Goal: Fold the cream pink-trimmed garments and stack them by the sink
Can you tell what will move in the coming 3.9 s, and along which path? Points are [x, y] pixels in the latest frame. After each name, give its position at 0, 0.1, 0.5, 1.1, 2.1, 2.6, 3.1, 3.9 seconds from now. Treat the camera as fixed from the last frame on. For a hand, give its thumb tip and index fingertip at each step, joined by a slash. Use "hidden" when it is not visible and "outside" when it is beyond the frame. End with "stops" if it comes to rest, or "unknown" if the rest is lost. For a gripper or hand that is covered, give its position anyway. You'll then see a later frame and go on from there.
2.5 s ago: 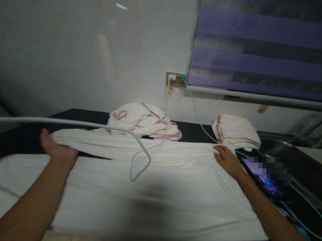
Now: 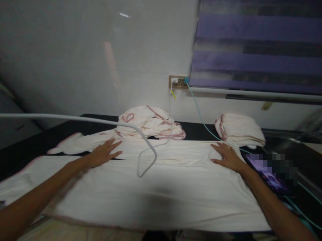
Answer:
cream pink-trimmed pants: [146, 184] [143, 180] [146, 179] [151, 178] [158, 193] [159, 194] [160, 197] [153, 190]
left hand: [116, 156]/[118, 150] [120, 153]/[121, 147] [197, 179]/[197, 176] [286, 231]/[281, 207] [286, 228]/[283, 207] [292, 230]/[288, 210] [228, 178]/[229, 179] [213, 180]/[211, 173]
right hand: [212, 159]/[212, 146] [211, 159]/[211, 145] [215, 149]/[214, 144] [238, 147]/[233, 145] [294, 200]/[279, 193] [295, 223]/[279, 211] [286, 219]/[278, 213] [236, 175]/[230, 170]

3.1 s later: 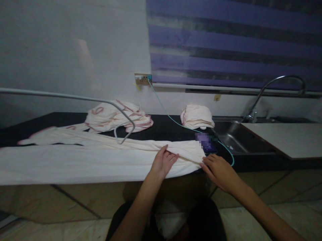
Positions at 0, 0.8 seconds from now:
left hand: [170, 147]/[170, 148] [159, 150]/[159, 146]
right hand: [201, 165]/[201, 166] [182, 147]/[181, 146]

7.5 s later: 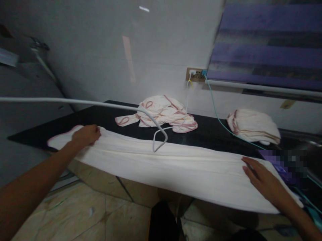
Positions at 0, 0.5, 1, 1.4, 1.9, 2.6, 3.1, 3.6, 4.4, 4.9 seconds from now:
cream pink-trimmed pants: [158, 166] [157, 166] [159, 161] [154, 156] [179, 159] [192, 162] [197, 164] [191, 161] [193, 163] [190, 162]
right hand: [246, 169]/[243, 160] [243, 168]/[241, 156] [239, 162]/[237, 152] [241, 158]/[235, 152] [267, 167]/[273, 181] [267, 165]/[278, 180] [288, 170]/[291, 182] [273, 171]/[277, 164] [287, 176]/[281, 175] [280, 176]/[279, 174]

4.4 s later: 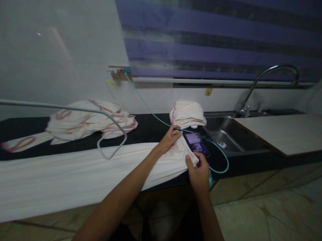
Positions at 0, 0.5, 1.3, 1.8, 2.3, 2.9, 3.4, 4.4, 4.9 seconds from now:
cream pink-trimmed pants: [88, 177] [90, 177] [82, 179] [70, 183] [52, 191] [43, 187] [34, 191] [43, 188] [69, 178]
left hand: [183, 133]/[181, 130] [191, 135]/[182, 140] [187, 150]/[185, 137] [171, 144]/[174, 131] [134, 152]/[136, 143] [117, 164]/[110, 156] [119, 165]/[110, 157] [121, 176]/[123, 161] [155, 159]/[141, 153]
right hand: [188, 156]/[190, 155] [187, 157]/[189, 155] [179, 163]/[182, 156] [185, 159]/[182, 159] [182, 160]/[180, 163] [178, 165]/[176, 165] [138, 163]/[142, 149] [127, 163]/[135, 150] [158, 159]/[161, 147]

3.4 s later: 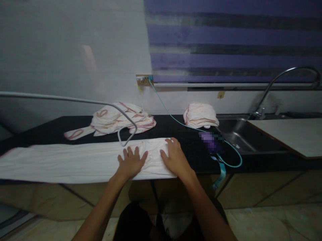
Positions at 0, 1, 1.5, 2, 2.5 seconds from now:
cream pink-trimmed pants: [96, 163] [98, 162] [113, 158] stops
left hand: [145, 154]/[137, 148] [146, 163]/[146, 152] [173, 151]/[161, 146] [153, 145]/[149, 142] [147, 147]/[140, 140]
right hand: [163, 151]/[164, 141] [152, 152]/[157, 143] [176, 151]/[178, 142] [180, 151]/[181, 142] [180, 151]/[181, 142]

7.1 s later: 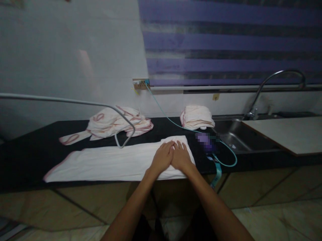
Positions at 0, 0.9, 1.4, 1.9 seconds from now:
left hand: [173, 147]/[175, 143] [171, 149]/[173, 149] [174, 148]/[176, 142] [173, 151]/[174, 143]
right hand: [169, 155]/[169, 144] [173, 154]/[168, 145] [167, 162]/[163, 144] [171, 157]/[163, 148]

